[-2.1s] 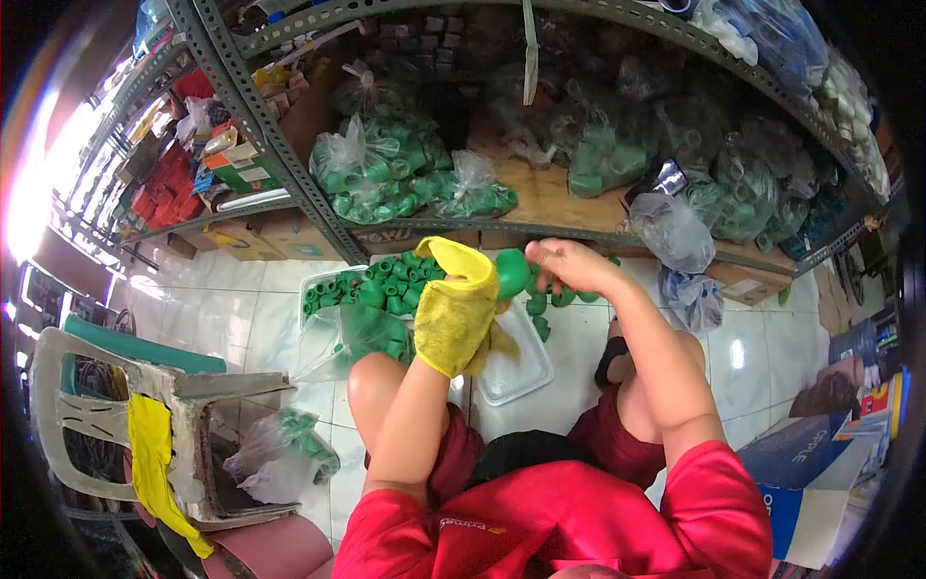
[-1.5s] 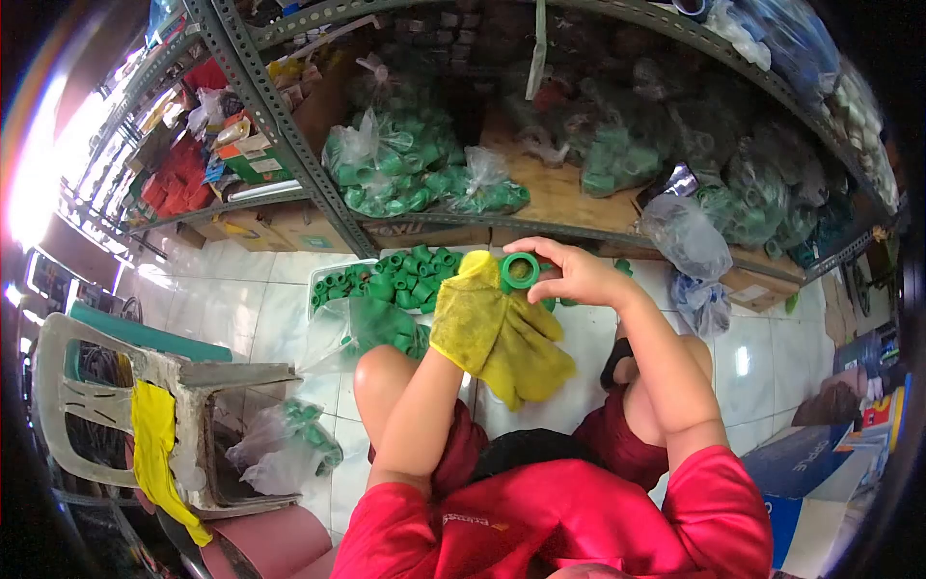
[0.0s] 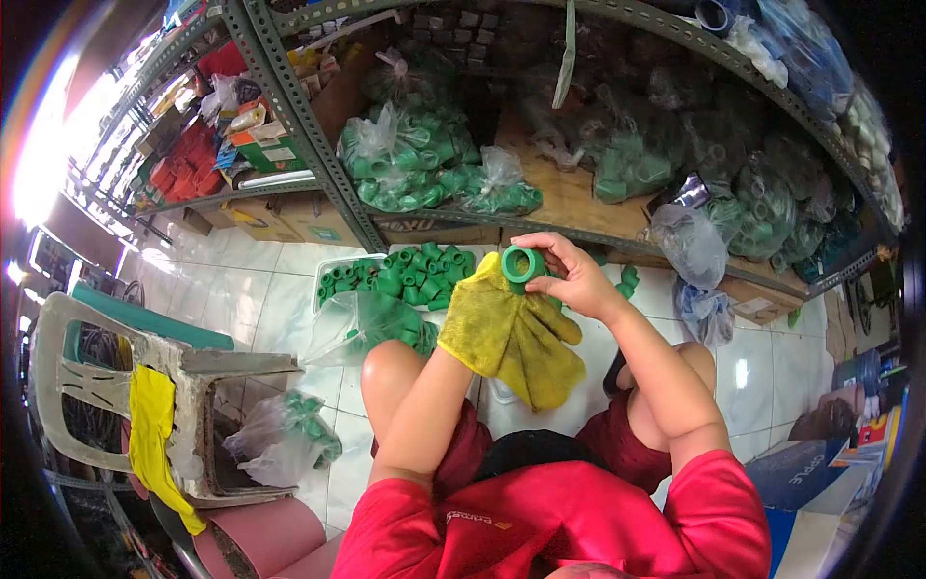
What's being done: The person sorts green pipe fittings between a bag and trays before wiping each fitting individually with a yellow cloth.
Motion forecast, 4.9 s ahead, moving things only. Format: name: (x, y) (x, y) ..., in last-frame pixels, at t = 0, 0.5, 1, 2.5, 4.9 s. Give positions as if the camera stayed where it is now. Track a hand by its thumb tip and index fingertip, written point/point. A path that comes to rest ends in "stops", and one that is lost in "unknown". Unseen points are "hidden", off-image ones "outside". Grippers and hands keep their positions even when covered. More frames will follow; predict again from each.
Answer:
yellow cloth: (506, 333) (482, 295) (484, 303) (464, 298) (484, 309)
green pipe elbow fitting: (522, 266) (555, 251) (531, 269) (525, 274) (533, 271)
left hand: (525, 286)/(529, 268) (521, 295)/(516, 285) (526, 289)/(531, 270) (471, 280)/(482, 270) (527, 297)/(532, 291)
right hand: (527, 291)/(522, 239) (556, 261)/(554, 223) (539, 277)/(537, 262) (538, 283)/(544, 278) (555, 263)/(546, 253)

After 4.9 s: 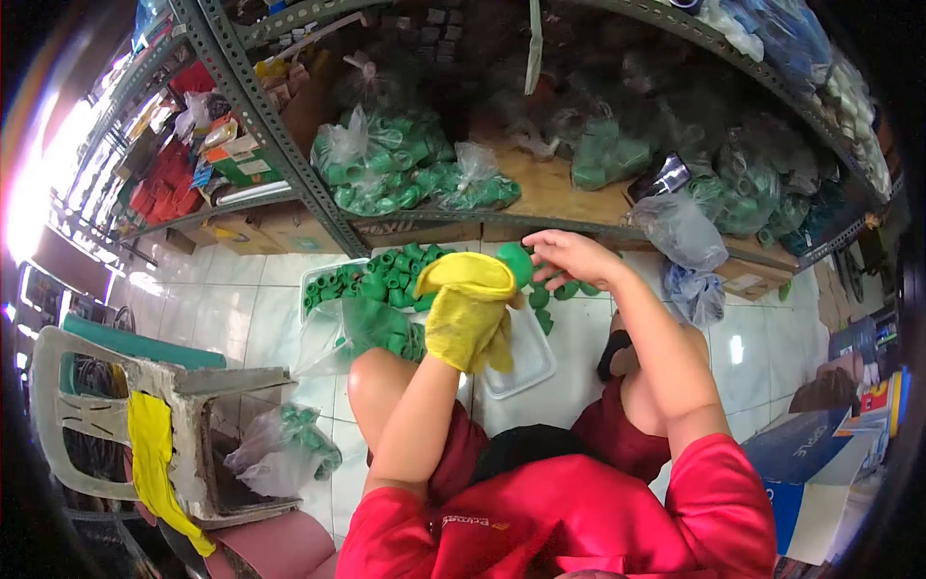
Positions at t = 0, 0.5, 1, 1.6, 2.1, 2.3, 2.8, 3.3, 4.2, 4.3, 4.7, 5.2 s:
yellow cloth: (467, 307) (435, 287) (436, 276) (392, 268) (390, 266) (404, 283) (517, 288) (507, 275) (493, 288) (494, 292) (518, 296) (512, 294)
green pipe elbow fitting: (514, 265) (533, 303) (506, 316) (506, 316) (506, 316) (506, 316) hidden hidden hidden hidden hidden hidden
green pipe elbow fitting: hidden hidden (475, 261) (475, 261) (484, 259) (479, 249) (555, 238) (514, 233) hidden hidden hidden hidden
left hand: (510, 292)/(514, 285) (461, 268)/(445, 253) (489, 255)/(475, 235) (457, 281)/(446, 261) (442, 243)/(434, 227) (446, 254)/(439, 237) (545, 284)/(534, 257) (542, 294)/(510, 242) (524, 281)/(514, 247) (523, 278)/(519, 247) (548, 308)/(536, 267) (537, 299)/(524, 261)
right hand: (536, 255)/(527, 246) (523, 298)/(532, 283) (543, 320)/(545, 309) (486, 265)/(487, 268) (494, 254)/(489, 258) (502, 232)/(495, 240) (575, 244)/(562, 241) (591, 217)/(560, 223) (521, 284)/(520, 259) (522, 280)/(517, 256) (550, 241)/(537, 239) (537, 237)/(531, 234)

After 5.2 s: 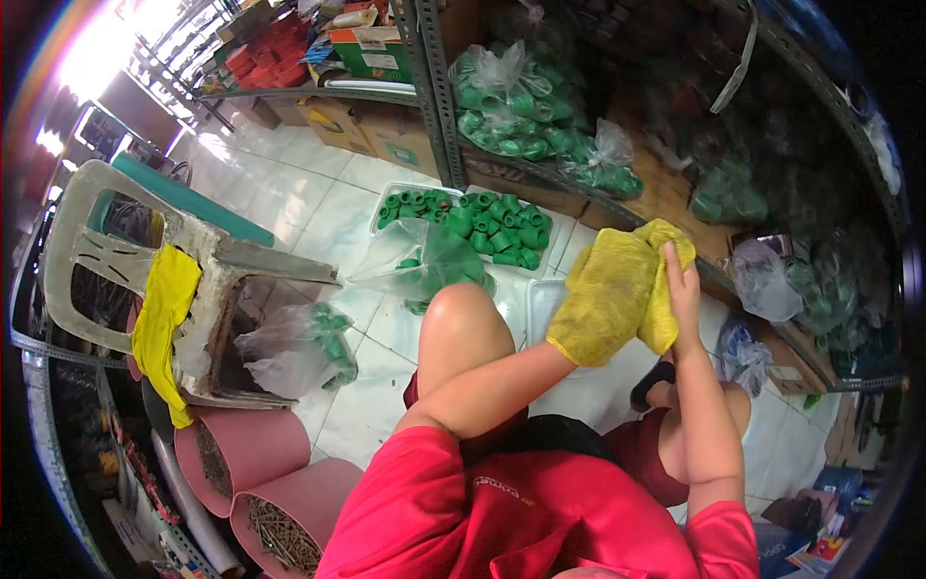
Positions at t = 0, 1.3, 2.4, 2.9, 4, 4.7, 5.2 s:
yellow cloth: (619, 289) (590, 284) (595, 272) (605, 289) (597, 269) (609, 290) (591, 323)
green pipe elbow fitting: hidden (636, 243) (647, 272) (651, 278) (662, 252) (660, 304) (647, 304)
left hand: (642, 305)/(645, 263) (625, 281)/(635, 261) (630, 252)/(646, 247) (634, 282)/(638, 259) (644, 285)/(644, 261) (642, 299)/(650, 280) (624, 332)/(629, 309)
right hand: (667, 247)/(657, 241) (648, 267)/(655, 236) (659, 273)/(652, 255) (655, 282)/(656, 267) (683, 270)/(678, 241) (670, 288)/(656, 291) (641, 321)/(642, 284)

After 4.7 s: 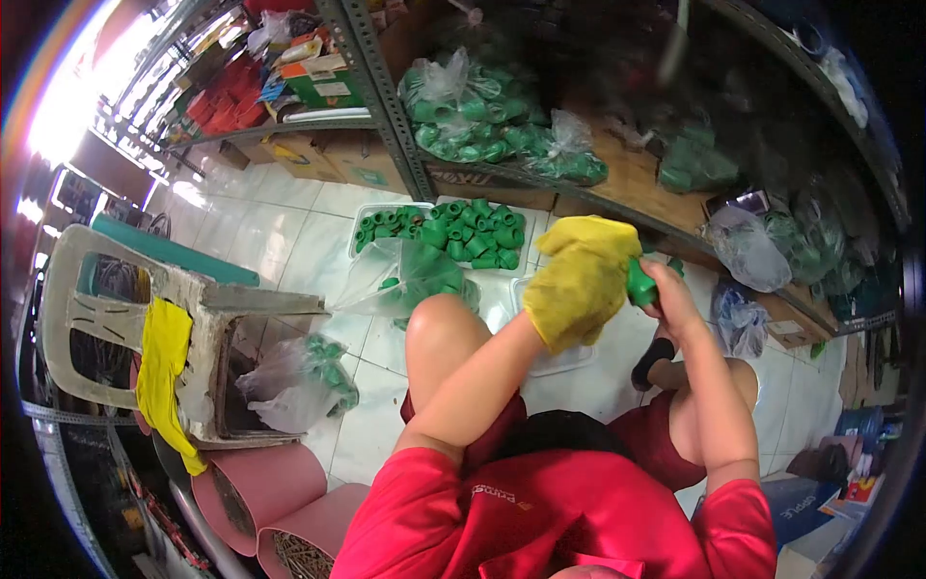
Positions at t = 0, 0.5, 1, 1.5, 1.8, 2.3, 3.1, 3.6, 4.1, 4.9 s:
yellow cloth: (582, 278) (572, 313) (554, 335) (550, 323) (539, 284) (552, 280) (552, 304) (554, 279) (558, 311) (541, 267)
green pipe elbow fitting: (639, 282) (627, 284) (519, 216) stops
green pipe elbow fitting: hidden hidden hidden hidden hidden (616, 277) (606, 277) (614, 273) (599, 267) (620, 239)
left hand: (616, 281)/(621, 261) (606, 316)/(607, 292) (574, 351)/(578, 350) (574, 336)/(575, 328) (574, 290)/(577, 274) (591, 286)/(599, 257) (583, 311)/(590, 293) (587, 280)/(590, 270) (585, 292)/(592, 266) (574, 257)/(583, 227)
right hand: (644, 265)/(631, 271) (620, 302)/(616, 266) (530, 230)/(528, 225) (521, 231)/(519, 223) (552, 215)/(547, 221) (627, 233)/(622, 282) (605, 291)/(599, 263) (627, 255)/(613, 279) (613, 284)/(606, 248) (644, 235)/(621, 229)

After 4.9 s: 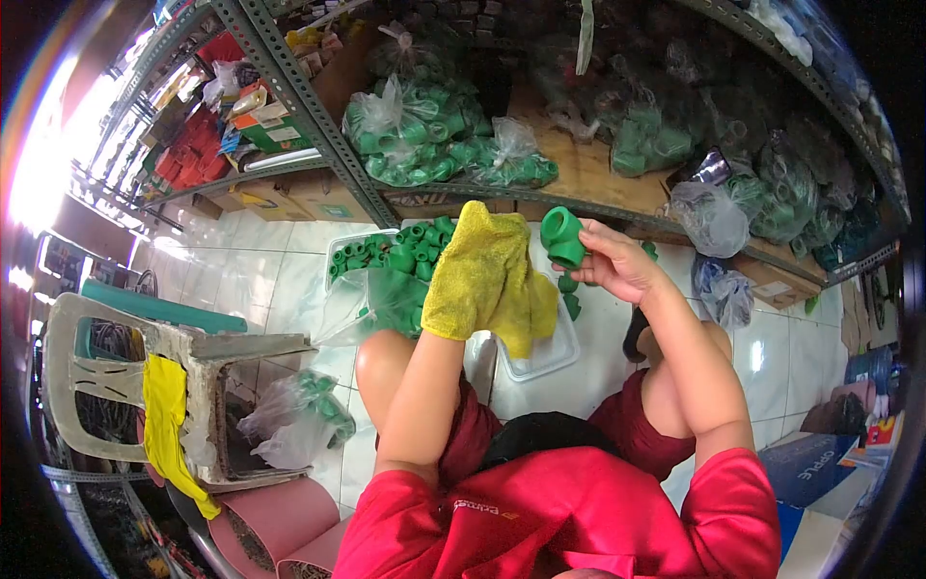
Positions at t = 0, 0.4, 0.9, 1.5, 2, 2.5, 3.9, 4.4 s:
yellow cloth: (488, 278) (494, 295) (505, 282) (518, 319) (503, 283) (513, 290) (487, 267) (474, 268)
green pipe elbow fitting: (563, 237) (554, 272) (557, 254) (541, 264) (542, 259) (550, 251) (568, 229) (559, 225)
left hand: (518, 263)/(524, 232) (539, 299)/(542, 266) (542, 261)/(536, 258) (545, 279)/(547, 268) (523, 251)/(523, 248) (537, 266)/(532, 261) (463, 227)/(489, 219) (463, 239)/(487, 225)
right hand: (585, 229)/(563, 226) (556, 263)/(545, 259) (568, 229)/(566, 251) (555, 282)/(537, 252) (558, 268)/(543, 251) (565, 255)/(558, 275) (589, 229)/(568, 211) (589, 226)/(565, 209)

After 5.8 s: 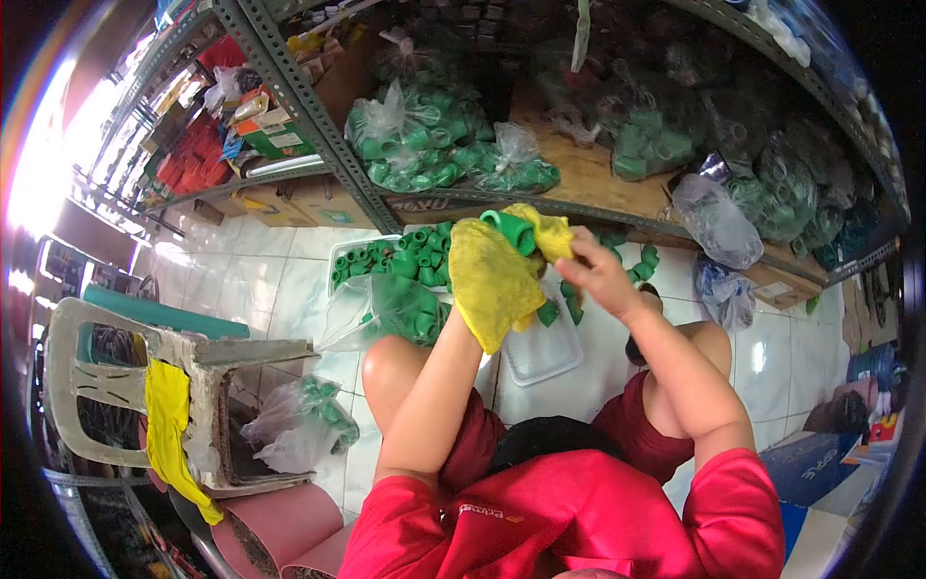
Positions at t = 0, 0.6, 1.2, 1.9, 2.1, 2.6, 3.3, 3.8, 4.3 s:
yellow cloth: (496, 275) (553, 277) (560, 316) (547, 246) (584, 263) (561, 286) (551, 281) (520, 310) (522, 321)
green pipe elbow fitting: (511, 230) (566, 228) (543, 257) (471, 223) (489, 231) (534, 245) (508, 239) (518, 251) (515, 264)
left hand: (545, 279)/(535, 255) (500, 261)/(489, 234) (568, 277)/(544, 233) (496, 225)/(460, 207) (507, 230)/(483, 214) (506, 229)/(514, 212) (501, 229)/(496, 203) (487, 223)/(503, 198) (493, 236)/(511, 237)
right hand: (566, 255)/(555, 237) (586, 222)/(571, 223) (565, 255)/(556, 259) (604, 240)/(585, 233) (624, 215)/(597, 197) (574, 256)/(554, 236) (547, 306)/(540, 266) (532, 302)/(525, 267) (537, 316)/(533, 294)

